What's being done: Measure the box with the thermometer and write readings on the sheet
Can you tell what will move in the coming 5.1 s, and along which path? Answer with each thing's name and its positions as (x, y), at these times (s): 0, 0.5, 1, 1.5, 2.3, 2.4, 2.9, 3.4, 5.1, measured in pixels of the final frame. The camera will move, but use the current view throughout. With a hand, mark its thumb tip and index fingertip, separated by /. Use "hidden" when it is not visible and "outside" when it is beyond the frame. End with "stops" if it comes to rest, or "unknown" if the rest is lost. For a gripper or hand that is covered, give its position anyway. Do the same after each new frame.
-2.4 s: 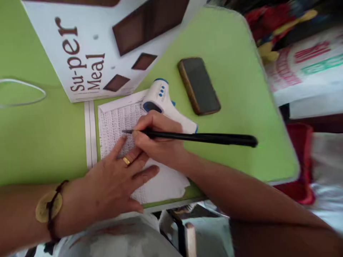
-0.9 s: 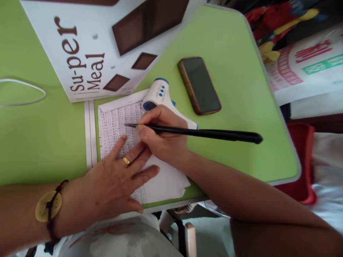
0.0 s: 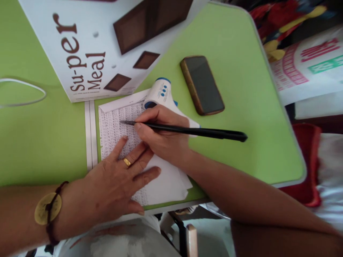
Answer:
black pen: (184, 130) (182, 132) (181, 134) (183, 132) (186, 132) (187, 133) (187, 131) (187, 132) (148, 140)
white Super Meal box: (110, 46) (110, 46) (110, 46) (110, 46) (110, 46) (110, 46) (110, 46) (110, 46) (108, 19)
left hand: (145, 210)/(158, 169) (145, 210)/(158, 169) (144, 211)/(159, 169) (145, 210)/(158, 168) (145, 211)/(159, 169) (144, 210)/(159, 168) (144, 211)/(159, 169) (145, 211)/(159, 169) (102, 70)/outside
right hand: (138, 124)/(137, 126) (137, 125)/(137, 130) (136, 128)/(136, 132) (138, 126)/(139, 129) (140, 125)/(141, 128) (140, 125)/(142, 129) (140, 125)/(141, 128) (141, 125)/(143, 127) (154, 120)/(164, 102)

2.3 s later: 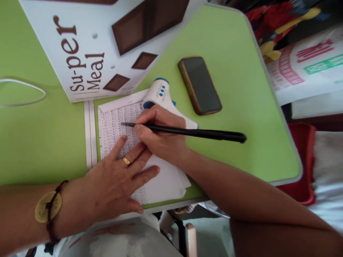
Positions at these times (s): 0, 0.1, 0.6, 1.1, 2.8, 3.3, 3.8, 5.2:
black pen: (184, 131) (185, 132) (185, 131) (186, 131) (147, 140) (147, 140) hidden hidden
white Super Meal box: (109, 46) (109, 46) (109, 46) (109, 46) (107, 20) (87, 8) hidden (124, 50)
white and blue infrared thermometer: (165, 101) (165, 101) (165, 101) (165, 101) (161, 105) (192, 79) hidden hidden
left hand: (144, 210)/(158, 168) (144, 210)/(158, 168) (144, 210)/(158, 168) (144, 210)/(158, 168) (101, 71)/outside (99, 57)/(62, 25) unknown
right hand: (139, 125)/(140, 128) (139, 125)/(141, 129) (139, 124)/(140, 127) (140, 125)/(142, 127) (153, 120)/(163, 102) (162, 114)/(175, 94) (156, 192)/(155, 172) (147, 183)/(155, 177)

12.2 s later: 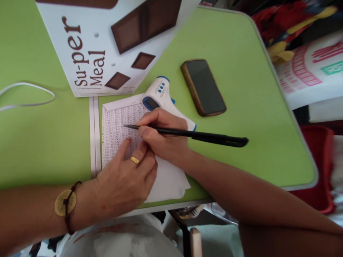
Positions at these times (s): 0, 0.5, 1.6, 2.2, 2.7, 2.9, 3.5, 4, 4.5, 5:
black pen: (186, 133) (180, 136) (184, 136) (188, 133) (188, 134) (188, 134) (194, 131) (187, 133) (185, 134) (189, 133)
left hand: (153, 176)/(156, 162) (151, 189)/(154, 154) (151, 188)/(155, 154) (151, 189)/(154, 154) (152, 189)/(155, 154) (151, 189)/(155, 154) (151, 204)/(154, 158) (154, 202)/(156, 157) stops
right hand: (142, 126)/(139, 129) (137, 128)/(135, 130) (140, 128)/(139, 130) (143, 127)/(142, 131) (142, 127)/(141, 130) (143, 128)/(142, 131) (144, 123)/(142, 122) (141, 128)/(142, 133) stops

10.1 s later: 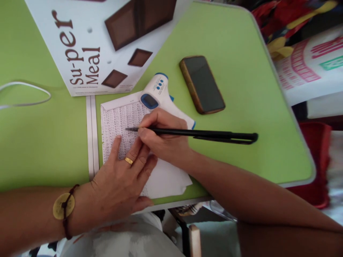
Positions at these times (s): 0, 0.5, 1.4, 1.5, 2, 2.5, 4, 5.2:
black pen: (192, 133) (192, 131) (185, 137) (185, 137) (188, 136) (189, 136) (195, 134) (186, 137)
right hand: (141, 129)/(146, 134) (143, 129)/(145, 133) (137, 133)/(140, 137) (137, 133)/(140, 137) (137, 132)/(141, 137) (138, 134)/(142, 137) (142, 133)/(147, 136) (138, 135)/(140, 140)

